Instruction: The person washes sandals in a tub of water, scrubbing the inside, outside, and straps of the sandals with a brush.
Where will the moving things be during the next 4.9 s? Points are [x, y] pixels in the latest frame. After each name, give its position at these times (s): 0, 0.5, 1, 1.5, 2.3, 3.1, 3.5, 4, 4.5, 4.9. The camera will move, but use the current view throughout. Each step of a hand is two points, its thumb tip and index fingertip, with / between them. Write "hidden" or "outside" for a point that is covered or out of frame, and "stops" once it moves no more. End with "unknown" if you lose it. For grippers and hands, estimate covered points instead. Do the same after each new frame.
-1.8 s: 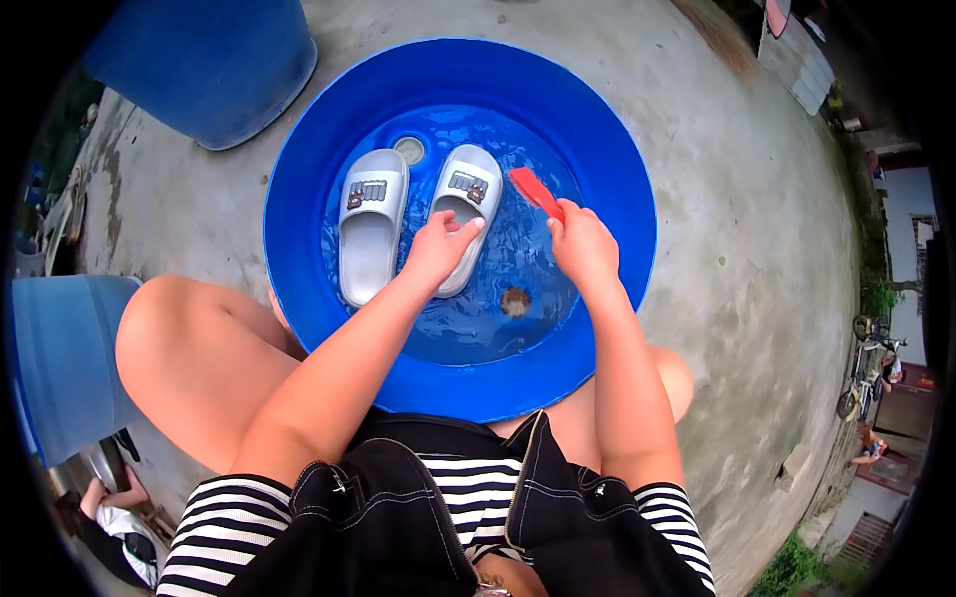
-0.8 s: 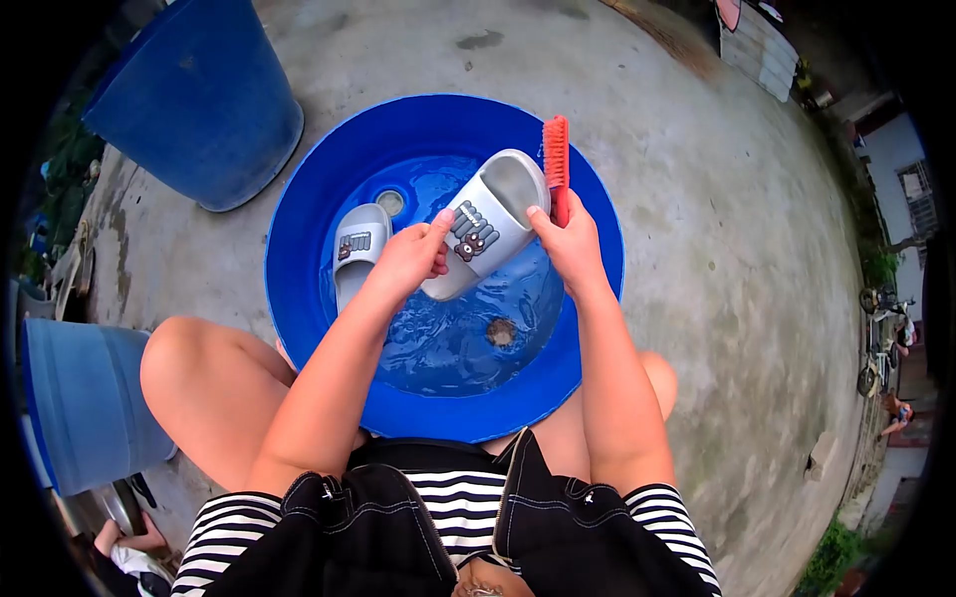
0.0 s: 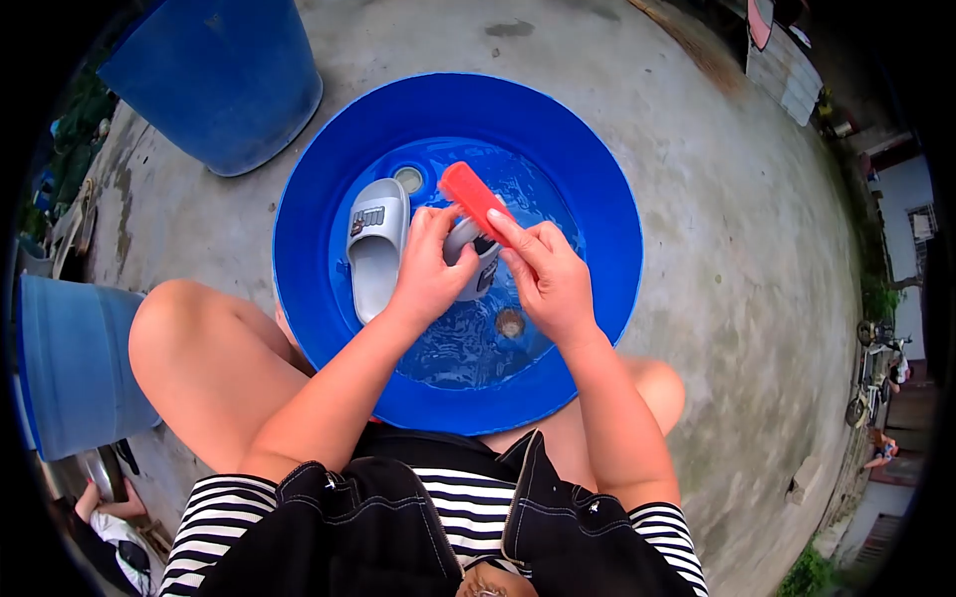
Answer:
gray slide sandal with bear design: [478, 261] [484, 269] [488, 260] [475, 260] [479, 251] [465, 233] [462, 231] [476, 225] [455, 233] [480, 228]
red scrub brush: [478, 201] [478, 202] [496, 183] [461, 208] [485, 182] [459, 187] [466, 183] [486, 161] [432, 184] [491, 153]
left hand: [468, 246]/[468, 211] [478, 247]/[474, 207] [476, 253]/[479, 213] [466, 244]/[472, 207] [481, 234]/[477, 207] [481, 228]/[476, 189] [477, 221]/[471, 188] [470, 223]/[463, 187] [473, 225]/[468, 194] [482, 229]/[477, 193]
right hand: [506, 253]/[494, 215] [504, 251]/[491, 214] [516, 232]/[510, 195] [491, 253]/[474, 219] [510, 234]/[498, 193] [491, 239]/[470, 200] [493, 238]/[474, 196] [506, 209]/[499, 171] [469, 231]/[447, 195] [499, 208]/[498, 166]

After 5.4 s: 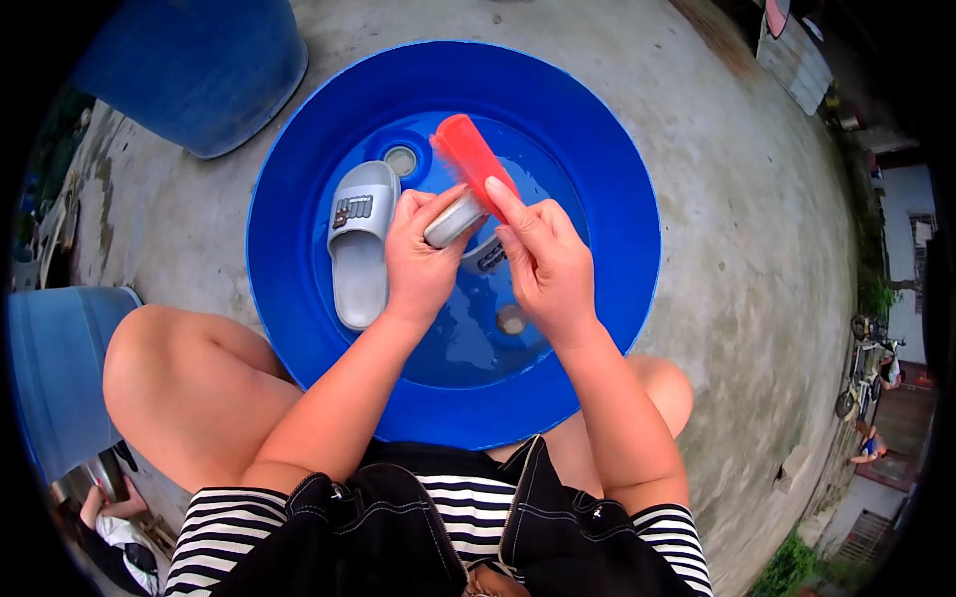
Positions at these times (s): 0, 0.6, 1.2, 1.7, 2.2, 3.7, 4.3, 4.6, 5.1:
gray slide sandal with bear design: [471, 228] [479, 220] [444, 189] [451, 213] [471, 229] [476, 221] [473, 219] [469, 220] [456, 224]
red scrub brush: [476, 164] [500, 150] [471, 219] [487, 217] [497, 198] [511, 184] [499, 175] [487, 180] [475, 193]
left hand: [481, 225]/[473, 186] [478, 219]/[468, 183] [444, 207]/[425, 188] [470, 208]/[466, 173] stops
right hand: [499, 230]/[490, 183] [519, 208]/[518, 160] [479, 243]/[478, 200] [491, 244]/[494, 183] [499, 227]/[508, 167] [507, 201]/[520, 153] [498, 201]/[504, 153] [491, 206]/[495, 156] [483, 222]/[485, 166]

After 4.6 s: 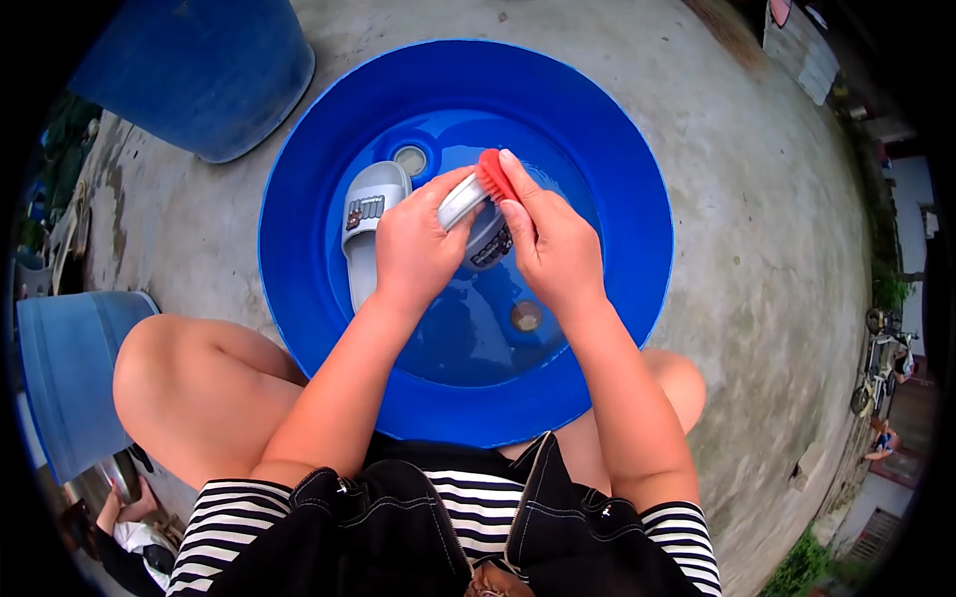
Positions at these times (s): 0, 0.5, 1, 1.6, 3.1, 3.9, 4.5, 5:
red scrub brush: [497, 179] [485, 192] [511, 174] [507, 180] [497, 185] [520, 182] [491, 193] [498, 193]
left hand: [475, 210]/[472, 173] [478, 209]/[475, 173] [479, 206]/[474, 171] [466, 203]/[463, 170] [464, 203]/[458, 171] [478, 230]/[484, 193] [450, 238]/[461, 202] [451, 234]/[459, 197]
right hand: [502, 205]/[504, 155] [495, 220]/[494, 164] [512, 197]/[519, 149] [508, 204]/[512, 160] [500, 211]/[505, 163] [523, 200]/[528, 161] [492, 217]/[497, 174] [505, 213]/[508, 177]

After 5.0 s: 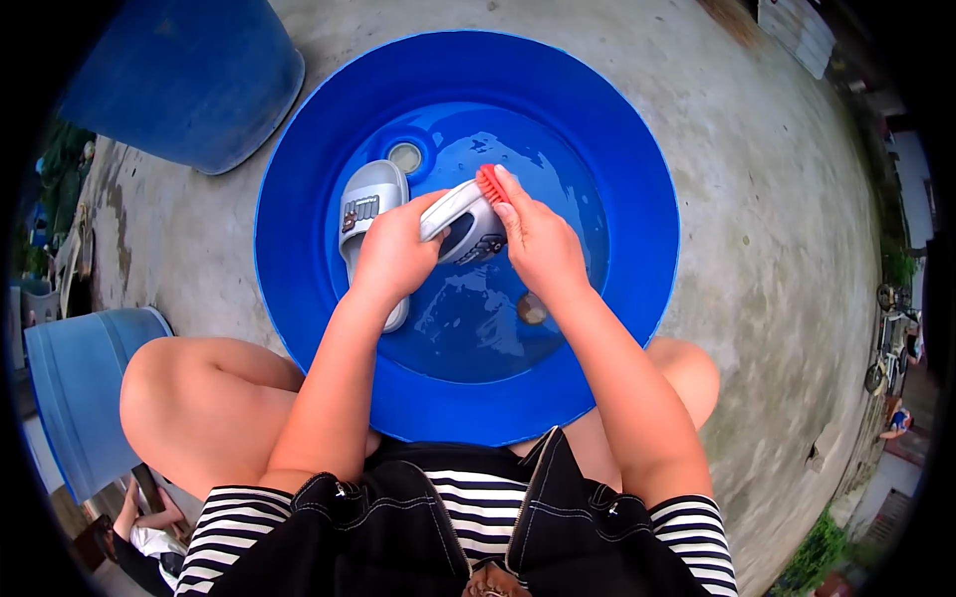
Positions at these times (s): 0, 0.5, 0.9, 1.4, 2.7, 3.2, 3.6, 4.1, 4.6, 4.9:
gray slide sandal with bear design: [468, 221] [469, 214] [451, 205] [458, 220] [468, 221] [454, 213] [434, 209] [472, 227] [476, 226] [478, 222]
red scrub brush: [491, 187] [572, 205] [489, 176] [476, 189] [506, 186] [496, 181] [478, 188] [492, 189] [512, 187] [508, 188]
left hand: [446, 231]/[451, 193] [438, 225]/[439, 191] [423, 218]/[419, 188] [444, 229]/[444, 191] [432, 230]/[437, 196] [430, 220]/[430, 196] [428, 223]/[429, 195] [448, 234]/[448, 199] stops
right hand: [500, 207]/[500, 169] [564, 215]/[588, 193] [495, 193]/[496, 154] [489, 218]/[475, 180] [516, 205]/[512, 175] [498, 207]/[492, 177] [481, 221]/[472, 182] [504, 216]/[496, 177] [520, 214]/[513, 181] [517, 215]/[510, 179]

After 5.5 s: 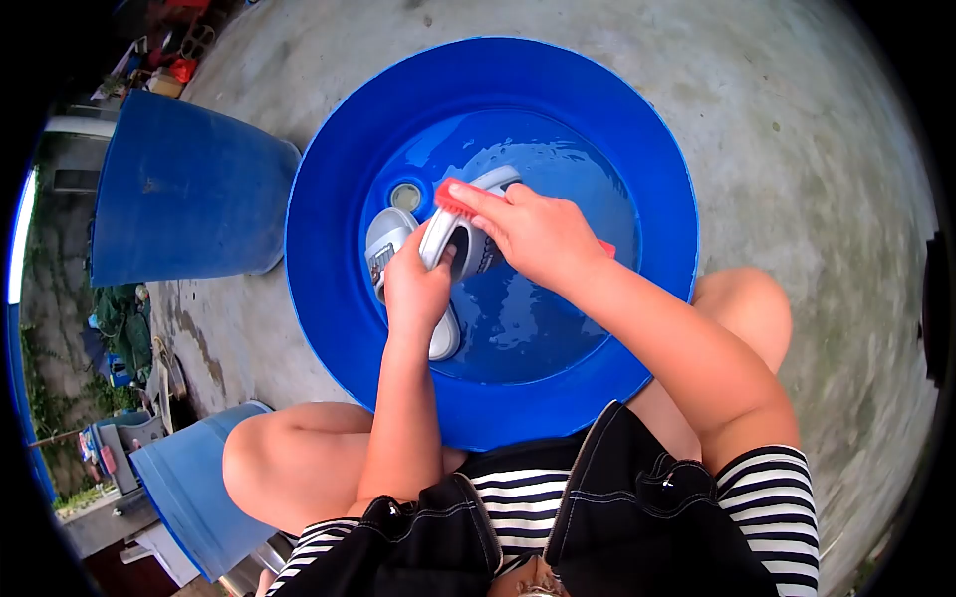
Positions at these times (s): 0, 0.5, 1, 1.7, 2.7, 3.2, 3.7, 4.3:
gray slide sandal with bear design: [463, 234] [458, 229] [462, 223] [465, 224] [471, 203] [469, 220] [472, 204] [469, 224]
red scrub brush: [459, 200] [463, 199] [472, 199] [479, 192] [452, 220] [497, 179] [449, 220] [477, 186]
right hand: [483, 222]/[460, 191] [486, 224]/[461, 193] [494, 218]/[475, 191] [500, 210]/[479, 183] [475, 249]/[459, 214] [508, 202]/[498, 170] [471, 255]/[453, 216] [496, 215]/[484, 179]

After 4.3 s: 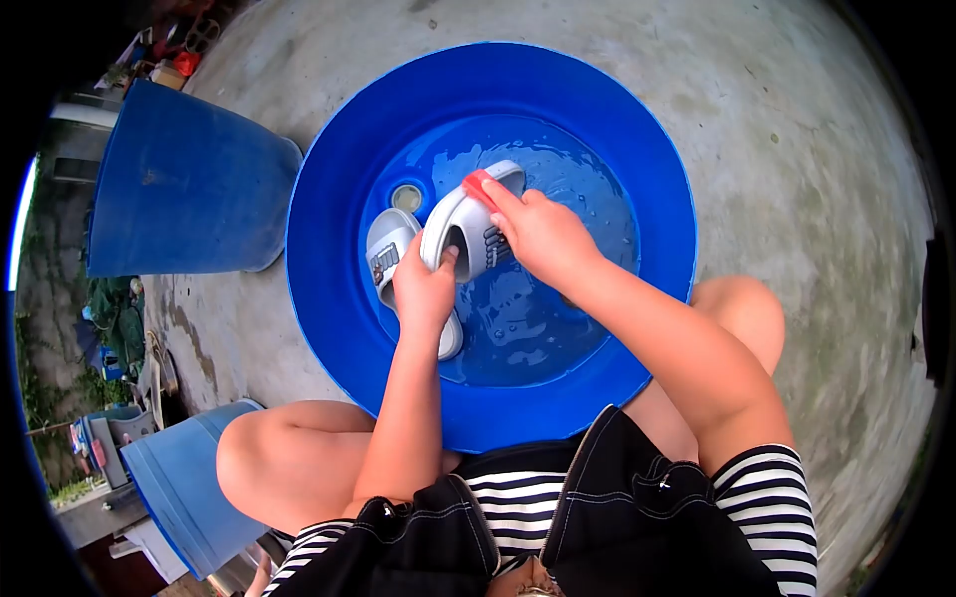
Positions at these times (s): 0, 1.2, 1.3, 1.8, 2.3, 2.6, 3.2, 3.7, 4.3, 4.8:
gray slide sandal with bear design: [471, 227] [467, 221] [466, 222] [469, 221] [479, 203] [477, 225] [480, 251] [483, 248] [476, 252] [477, 258]
red scrub brush: [481, 190] [566, 211] [523, 201] [498, 189] [454, 214] [512, 181] [497, 209] [489, 200] [518, 197] [484, 232]
left hand: [449, 246]/[433, 227] [446, 248]/[432, 231] [442, 247]/[429, 231] [445, 246]/[432, 224] [451, 247]/[437, 226] [451, 253]/[439, 229] [470, 290]/[445, 242] [480, 291]/[457, 250] [470, 285]/[454, 264] [486, 268]/[438, 244]
right hand: [498, 218]/[488, 183] [571, 227]/[570, 204] [527, 217]/[529, 191] [516, 214]/[500, 184] [480, 242]/[460, 215] [526, 199]/[517, 179] [513, 225]/[502, 213] [509, 224]/[492, 205] [531, 219]/[518, 199] [504, 253]/[483, 236]

